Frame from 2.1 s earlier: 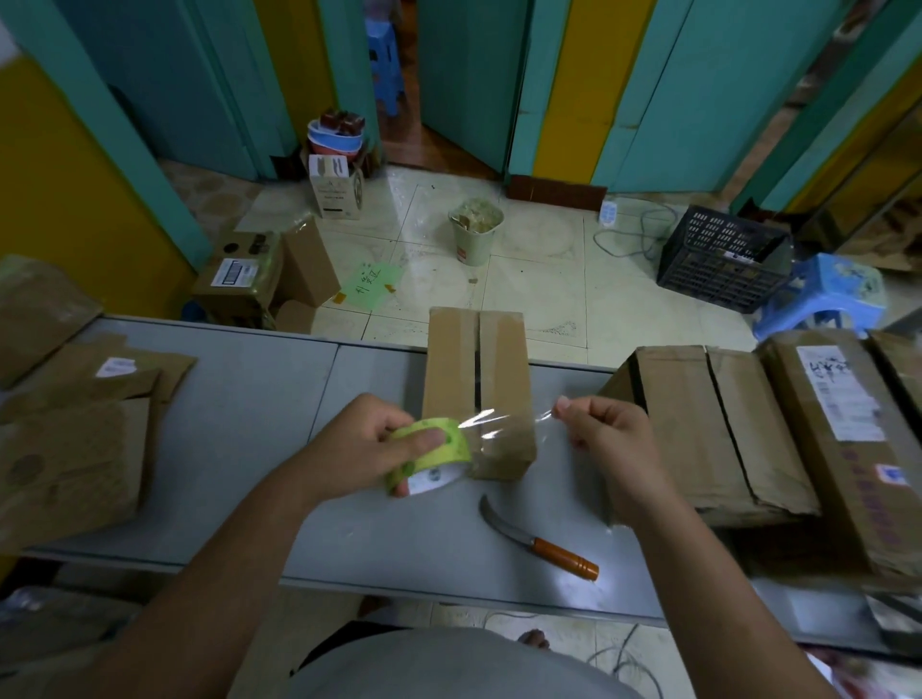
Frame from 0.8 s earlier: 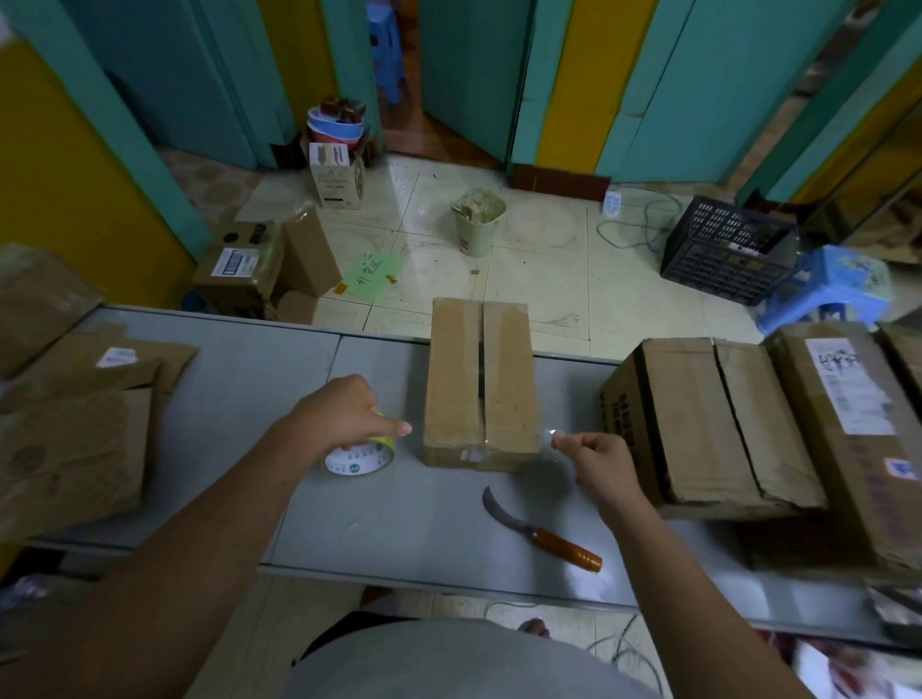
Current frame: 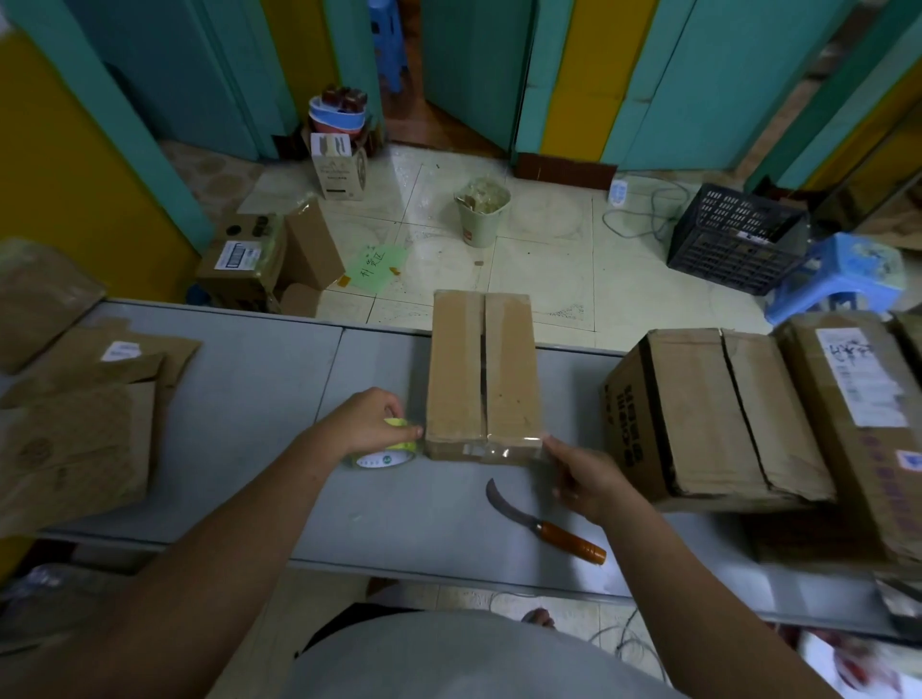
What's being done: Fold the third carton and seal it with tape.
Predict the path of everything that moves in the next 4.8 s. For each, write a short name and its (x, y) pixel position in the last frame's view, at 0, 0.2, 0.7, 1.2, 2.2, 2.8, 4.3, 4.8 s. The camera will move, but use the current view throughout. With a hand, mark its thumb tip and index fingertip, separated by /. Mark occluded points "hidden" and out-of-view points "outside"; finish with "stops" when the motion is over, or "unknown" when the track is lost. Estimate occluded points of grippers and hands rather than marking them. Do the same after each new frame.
roll of clear tape with yellow-green core: (383, 447) (384, 447) (391, 461) (423, 483) (435, 512) (429, 511) (405, 489) (368, 455)
curved knife with orange handle: (543, 529) (543, 529) (543, 529) (543, 529) (541, 526) (527, 482) (547, 536) (546, 537)
left hand: (422, 432)/(401, 427) (423, 432)/(406, 425) (433, 436)/(411, 434) (460, 443)/(434, 458) (471, 451)/(468, 392) (482, 471)/(470, 396) (439, 454)/(451, 389) (416, 446)/(442, 414)
right hand: (540, 443)/(542, 456) (542, 441)/(545, 440) (543, 427)/(534, 424) (557, 398)/(546, 422) (531, 539)/(544, 518) (523, 484)/(522, 491) (550, 482)/(552, 474) (545, 400)/(570, 367)

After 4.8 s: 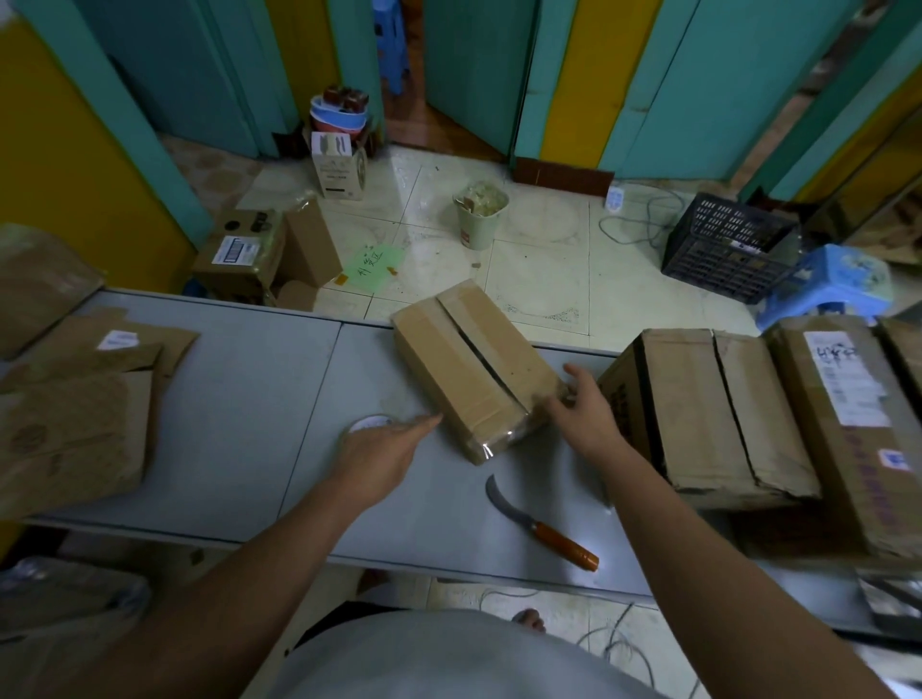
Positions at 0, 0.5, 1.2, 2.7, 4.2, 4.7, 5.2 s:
plain brown carton with barcode label: (478, 370) (465, 385) (474, 387) (475, 387) stops
roll of clear tape with yellow-green core: (370, 437) (373, 444) (378, 454) stops
left hand: (412, 440)/(438, 408) (414, 437)/(417, 436) (416, 453)/(412, 442) (428, 462)/(442, 449) (410, 457)/(409, 455) (410, 457)/(411, 457) (415, 449)/(410, 450)
right hand: (540, 396)/(565, 364) (521, 428)/(542, 402) (514, 444)/(525, 432) (532, 470)/(515, 448) (533, 494)/(530, 476) (539, 486)/(523, 456) (525, 474)/(519, 458)

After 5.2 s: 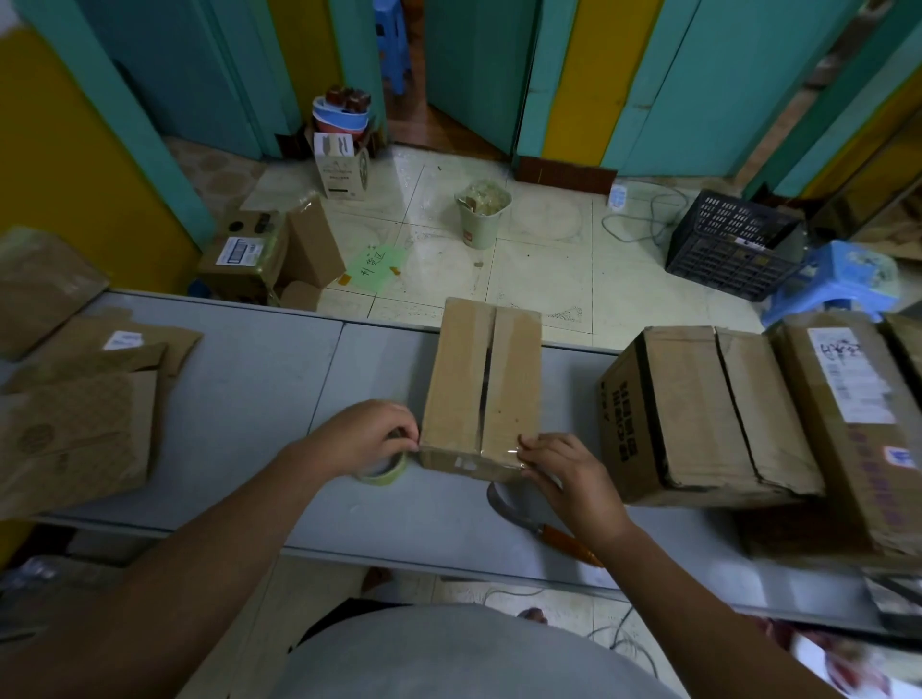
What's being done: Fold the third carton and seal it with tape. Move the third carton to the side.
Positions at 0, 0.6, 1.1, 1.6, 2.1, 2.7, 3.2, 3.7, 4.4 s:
plain brown carton with barcode label: (483, 388) (482, 387) (481, 386) (502, 380) (450, 375) (548, 404) (559, 424) (561, 421) (577, 420)
left hand: (416, 448)/(412, 448) (411, 419)/(421, 404) (441, 385)/(443, 384) (454, 385)/(457, 360) (436, 372)/(437, 376) (510, 379)/(507, 359) (521, 415)/(521, 386) (510, 406)/(509, 370) (121, 395)/(86, 367)
right hand: (527, 472)/(521, 456) (516, 475)/(519, 452) (552, 438)/(553, 417) (522, 402)/(528, 385) (522, 397)/(523, 368) (588, 433)/(612, 397) (576, 472)/(593, 430) (568, 429)/(589, 400) (171, 364)/(178, 313)

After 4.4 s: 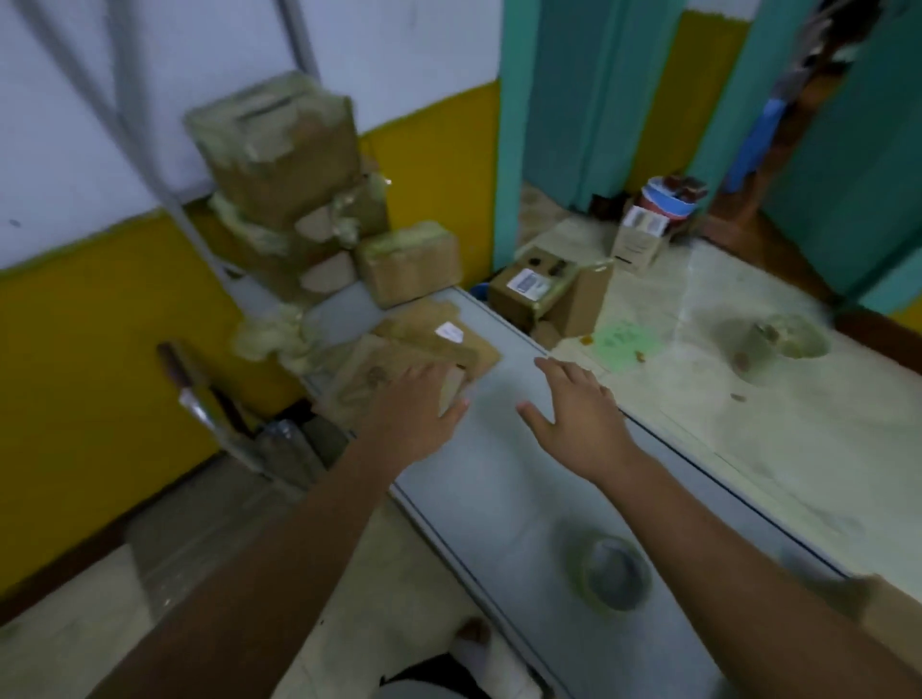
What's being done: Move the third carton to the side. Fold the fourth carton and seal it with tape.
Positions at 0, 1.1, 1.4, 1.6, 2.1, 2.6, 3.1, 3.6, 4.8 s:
lattice-patterned small carton: (377, 382) (450, 394) (569, 408) (668, 471) (718, 526) (685, 511) (668, 534) (646, 556) (696, 506)
left hand: (465, 397)/(451, 359) (386, 386)/(361, 373) (512, 416)/(495, 402) (610, 473)/(607, 453) (691, 570)/(712, 547) (677, 559)/(696, 533) (689, 560)/(669, 543) (641, 510)/(674, 537) (754, 529)/(764, 502)
right hand: (522, 403)/(541, 360) (483, 382)/(504, 353) (643, 446)/(647, 438) (808, 551)/(802, 540) outside outside/(900, 629) outside/(866, 626) (892, 678)/(813, 623) (812, 633)/(909, 573)

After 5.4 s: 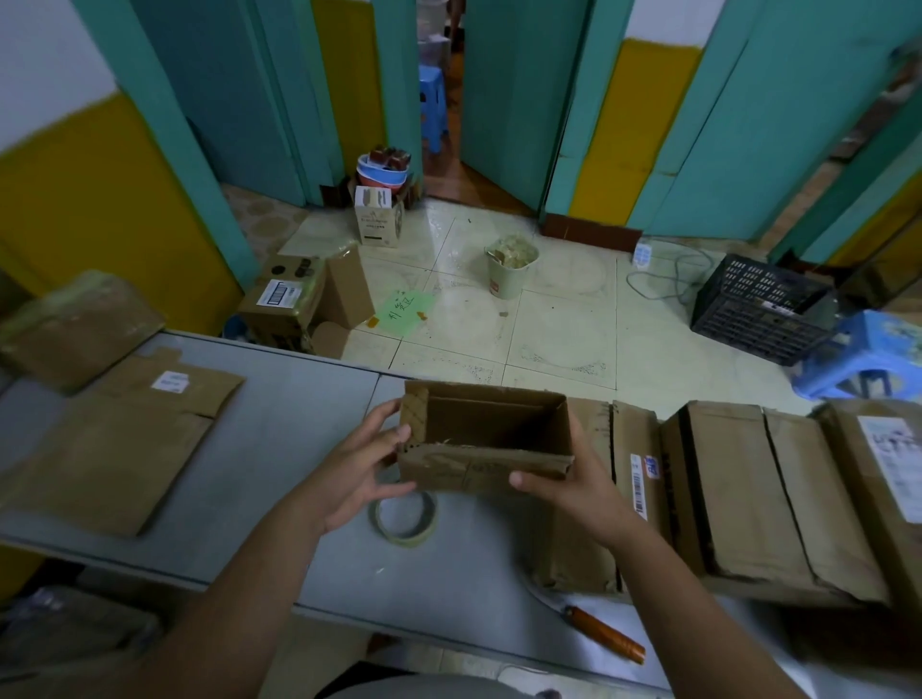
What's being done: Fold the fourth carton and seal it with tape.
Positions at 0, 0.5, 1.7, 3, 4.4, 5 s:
left hand: (414, 432)/(415, 401) (414, 440)/(418, 394) (427, 427)/(426, 402) (433, 476)/(430, 409) (431, 416)/(439, 389) (428, 434)/(440, 399)
right hand: (507, 478)/(535, 399) (539, 446)/(537, 410) (533, 455)/(536, 423) (537, 446)/(582, 384) (551, 451)/(545, 426) (553, 462)/(550, 432)

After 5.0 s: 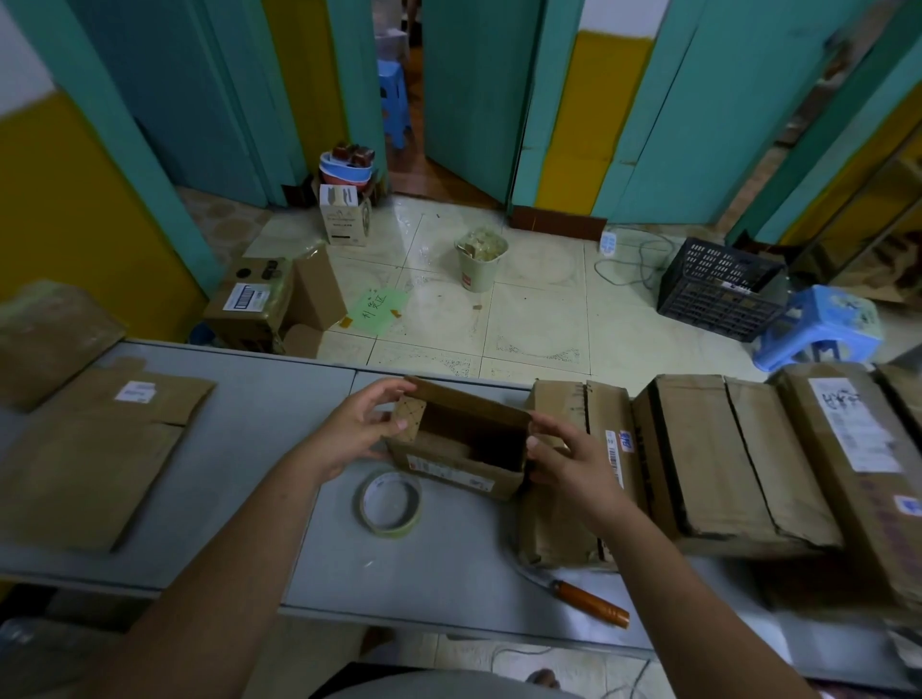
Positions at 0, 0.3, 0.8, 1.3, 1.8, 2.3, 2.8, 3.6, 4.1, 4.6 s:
lattice-patterned small carton: (461, 440) (461, 440) (454, 446) (457, 444) (459, 439) (508, 433) (514, 439) (512, 440) (503, 436) (504, 447)
roll of clear tape with yellow-green core: (390, 503) (390, 503) (390, 503) (390, 503) (390, 503) (390, 503) (390, 503) (390, 503) (383, 497) (439, 421)
left hand: (408, 424)/(418, 389) (409, 430)/(414, 394) (396, 410)/(419, 406) (414, 417)/(423, 406) (427, 406)/(409, 375) (506, 429)/(486, 410) (519, 438)/(491, 400) (493, 439)/(495, 414) (402, 522)/(393, 524) (431, 462)/(433, 468)
right hand: (532, 442)/(528, 413) (507, 446)/(513, 435) (510, 457)/(502, 426) (511, 440)/(503, 418) (494, 460)/(511, 425) (509, 464)/(531, 443) (524, 467)/(546, 424) (513, 459)/(537, 410) (478, 452)/(481, 425) (454, 459)/(457, 376)

